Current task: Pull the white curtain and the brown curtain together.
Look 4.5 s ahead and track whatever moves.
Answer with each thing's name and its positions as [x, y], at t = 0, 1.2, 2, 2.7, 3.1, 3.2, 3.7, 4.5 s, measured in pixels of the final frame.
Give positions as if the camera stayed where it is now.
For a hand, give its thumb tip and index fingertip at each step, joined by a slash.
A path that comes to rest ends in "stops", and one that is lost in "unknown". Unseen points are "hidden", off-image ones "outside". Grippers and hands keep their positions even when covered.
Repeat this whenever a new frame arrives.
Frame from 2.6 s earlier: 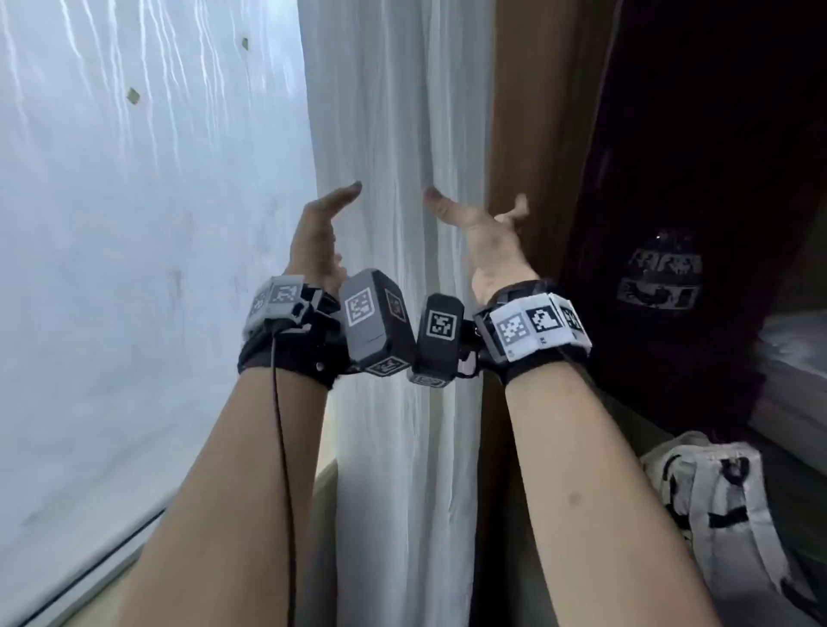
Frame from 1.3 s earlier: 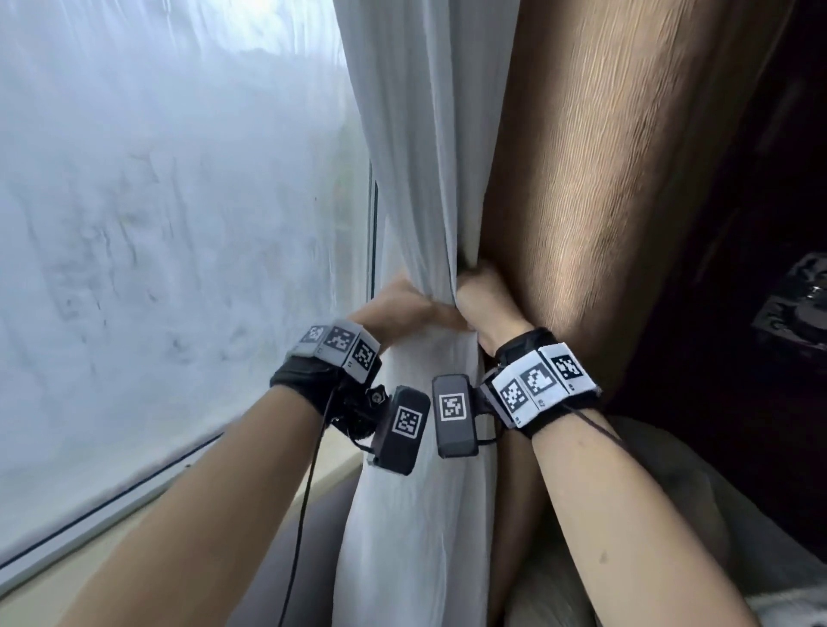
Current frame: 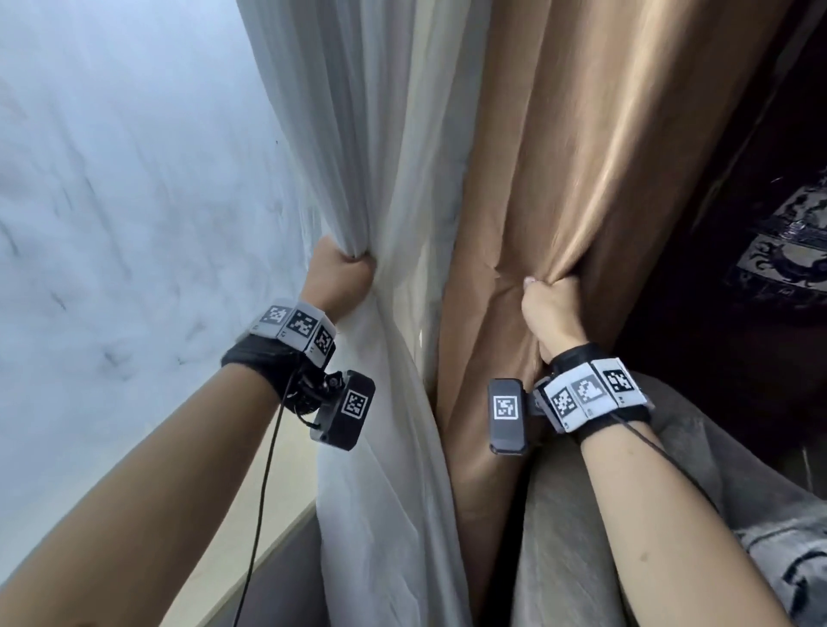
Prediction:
white sheer curtain: [375, 239] [435, 225] [441, 230] [421, 235] [425, 234] [430, 235] [422, 233] [461, 238]
brown curtain: [543, 233] [589, 208] [605, 215] [593, 237] [596, 244] [596, 245] [605, 243] [568, 249]
left hand: [365, 258]/[373, 247] [466, 242]/[447, 222] [455, 258]/[455, 246] [430, 251]/[439, 254] [436, 243]/[418, 230] [447, 241]/[428, 236] [436, 237]/[417, 227] [490, 268]/[478, 260]
right hand: [528, 278]/[536, 279] [515, 259]/[509, 240] [563, 257]/[572, 251] [528, 296]/[532, 282] [533, 283]/[567, 293] [540, 285]/[557, 290] [536, 291]/[534, 294] [492, 341]/[518, 313]

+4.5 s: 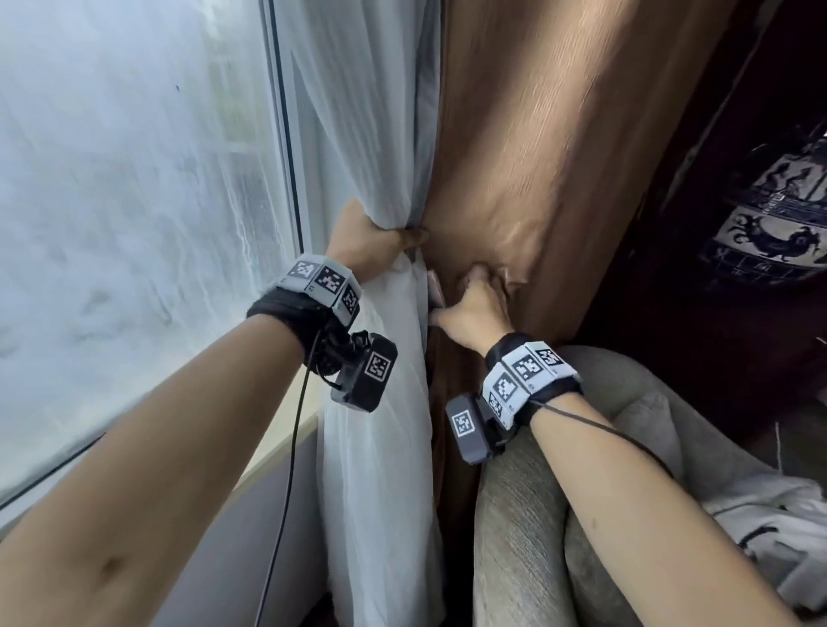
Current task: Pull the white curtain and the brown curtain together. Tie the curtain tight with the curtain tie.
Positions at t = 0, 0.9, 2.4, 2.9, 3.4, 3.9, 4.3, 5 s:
white sheer curtain: [390, 200] [361, 191] [408, 208] [413, 186] [444, 173] [410, 187] [451, 183] [458, 181]
brown curtain: [510, 213] [488, 218] [511, 199] [515, 173] [543, 183] [532, 175] [558, 175] [568, 178]
brown fabric curtain tie: hidden [459, 334] [488, 381] stops
left hand: [422, 234]/[408, 225] [389, 216]/[364, 216] [450, 258]/[438, 237] [456, 231]/[445, 214] [486, 226]/[469, 204] [443, 239]/[445, 207] [478, 237]/[476, 213] [488, 230]/[493, 201]
right hand: [431, 314]/[463, 285] [451, 333]/[458, 337] [423, 268]/[430, 261] [441, 239]/[466, 226] [464, 227]/[512, 233] [458, 244]/[462, 235] [484, 244]/[481, 240] [494, 242]/[496, 234]

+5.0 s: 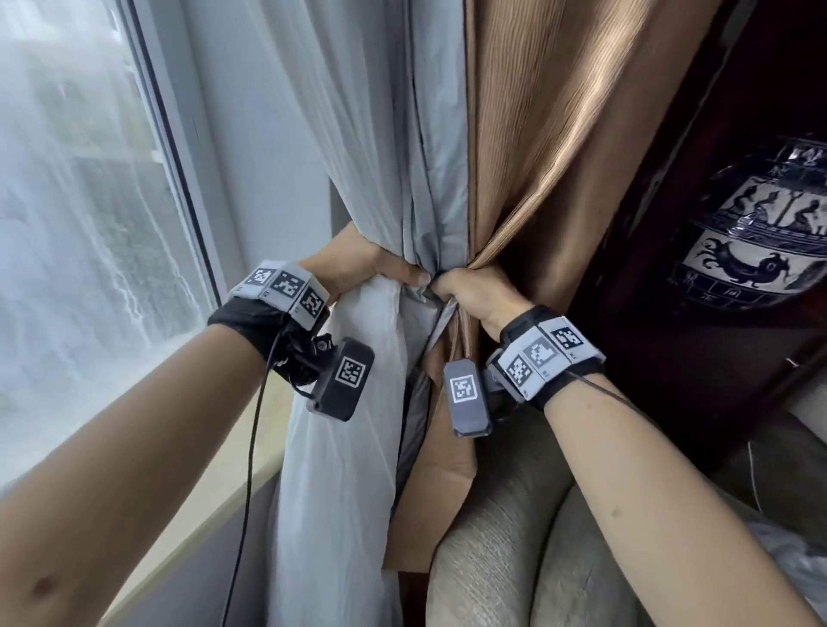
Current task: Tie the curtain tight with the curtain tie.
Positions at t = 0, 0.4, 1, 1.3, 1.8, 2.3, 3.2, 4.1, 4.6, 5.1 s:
white sheer curtain: [381, 226] [363, 215] [381, 218] [376, 225] [378, 261] [381, 253] [399, 245] [388, 243] stops
brown curtain: [517, 220] [498, 215] [525, 217] [514, 222] [515, 235] [512, 239] [526, 227] [506, 227] [505, 229] [502, 233]
left hand: [419, 287]/[427, 249] [404, 273]/[399, 232] [427, 290]/[437, 253] [410, 297]/[427, 264] [407, 339]/[418, 301] [409, 321]/[426, 293] [427, 308]/[440, 283] [414, 302]/[427, 279] [413, 299]/[415, 282] [417, 304]/[425, 280]
right hand: [430, 297]/[431, 290] [400, 279]/[408, 271] [433, 292]/[437, 284] [416, 309]/[419, 301] [416, 321]/[413, 308] [428, 311]/[418, 299] [448, 306]/[425, 292] [435, 301]/[420, 287] [424, 291]/[418, 276] [436, 302]/[421, 291]

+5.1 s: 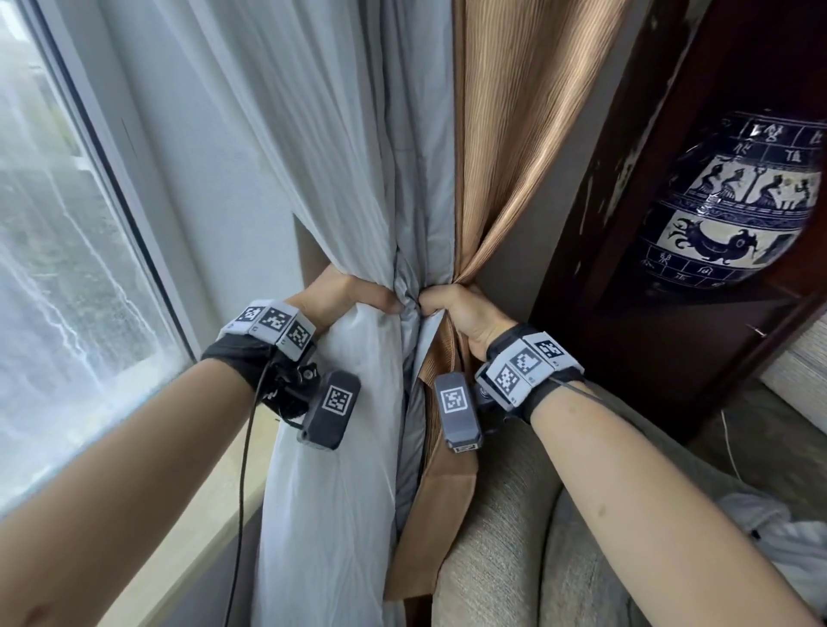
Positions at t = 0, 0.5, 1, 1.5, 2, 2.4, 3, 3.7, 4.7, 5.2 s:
white sheer curtain: [362, 252] [357, 240] [338, 234] [344, 247] [384, 245] [371, 244] [379, 241] [377, 246] [377, 265] [370, 258]
brown curtain: [485, 233] [485, 227] [445, 240] [427, 242] [475, 237] [462, 238] [466, 239] [471, 242] [450, 242] [441, 238]
left hand: [400, 317]/[405, 289] [400, 307]/[398, 275] [376, 263]/[368, 257] [383, 310]/[380, 294] [435, 299]/[431, 279] [422, 304]/[411, 285] [422, 311]/[414, 291] [428, 310]/[418, 291] [424, 316]/[407, 274] [432, 296]/[398, 255]
right hand: [420, 312]/[402, 300] [408, 299]/[397, 285] [352, 345]/[348, 329] [362, 303]/[390, 301] [392, 327]/[382, 306] [382, 320]/[378, 298] [387, 326]/[393, 300] [386, 326]/[392, 300] [374, 364]/[375, 321] [423, 282]/[447, 301]

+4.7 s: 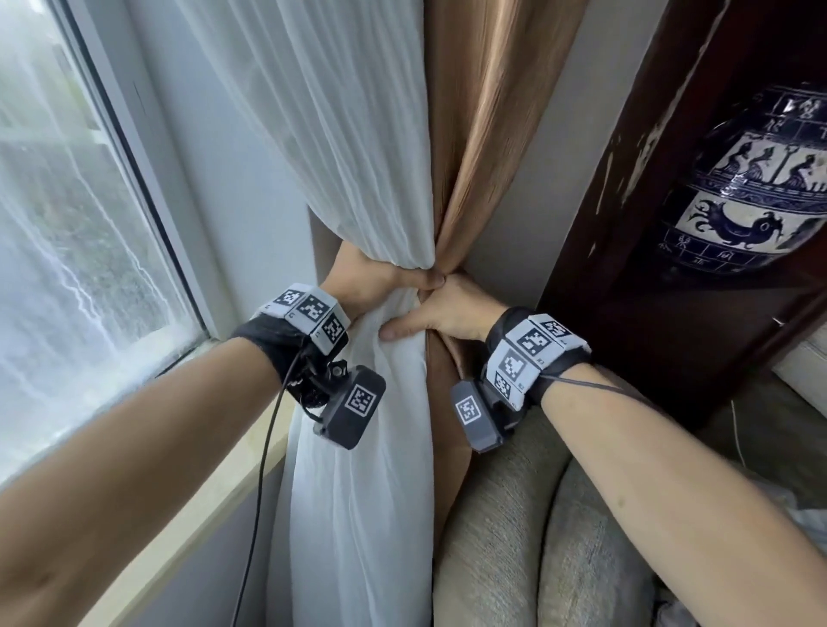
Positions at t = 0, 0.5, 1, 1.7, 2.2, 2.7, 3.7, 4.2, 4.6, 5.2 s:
white sheer curtain: [388, 235] [381, 228] [384, 227] [372, 231] [372, 230] [371, 232] [368, 229] [374, 238] [377, 229] [345, 225]
brown curtain: [463, 213] [454, 209] [458, 212] [449, 210] [449, 210] [476, 218] [464, 219] [466, 227] [463, 222] [428, 213]
brown fabric curtain tie: [448, 446] [448, 446] [455, 457] [489, 342] [496, 354] [482, 313] [484, 384] [403, 446] stops
left hand: [434, 288]/[418, 246] [443, 267]/[409, 227] [441, 267]/[391, 226] [429, 268]/[389, 224] [426, 273]/[400, 228] [424, 281]/[392, 232] [418, 276]/[389, 227] [414, 280]/[422, 265] [419, 245]/[420, 235] [377, 244]/[357, 262]
right hand: [383, 335]/[385, 293] [434, 253]/[458, 273] [402, 360]/[441, 308] [512, 301]/[490, 307] [446, 304]/[454, 293] [486, 269]/[478, 265] [482, 307]/[452, 312] [398, 324]/[405, 286] [373, 296]/[388, 254] [361, 279]/[378, 259]

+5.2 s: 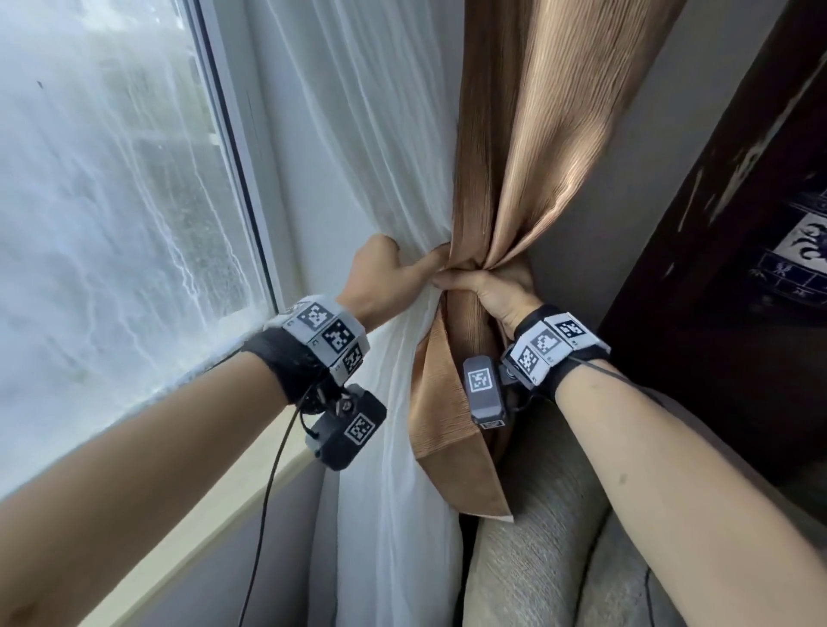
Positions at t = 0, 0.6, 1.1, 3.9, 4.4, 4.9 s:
white sheer curtain: [416, 226] [428, 245] [439, 274] [421, 279] stops
brown curtain: [498, 220] [511, 237] [532, 252] [524, 239] stops
brown fabric curtain tie: [442, 414] [384, 492] [402, 391] [432, 350] [432, 371] [415, 367]
left hand: [446, 246]/[423, 262] [428, 333]/[411, 297] [374, 312]/[403, 343] [412, 312]/[422, 300] [411, 324]/[415, 310] [401, 306]/[404, 309]
right hand: [426, 278]/[443, 261] [437, 291]/[446, 289] [448, 341]/[446, 318] [511, 322]/[515, 308] [512, 330]/[500, 310] [496, 321]/[485, 305]

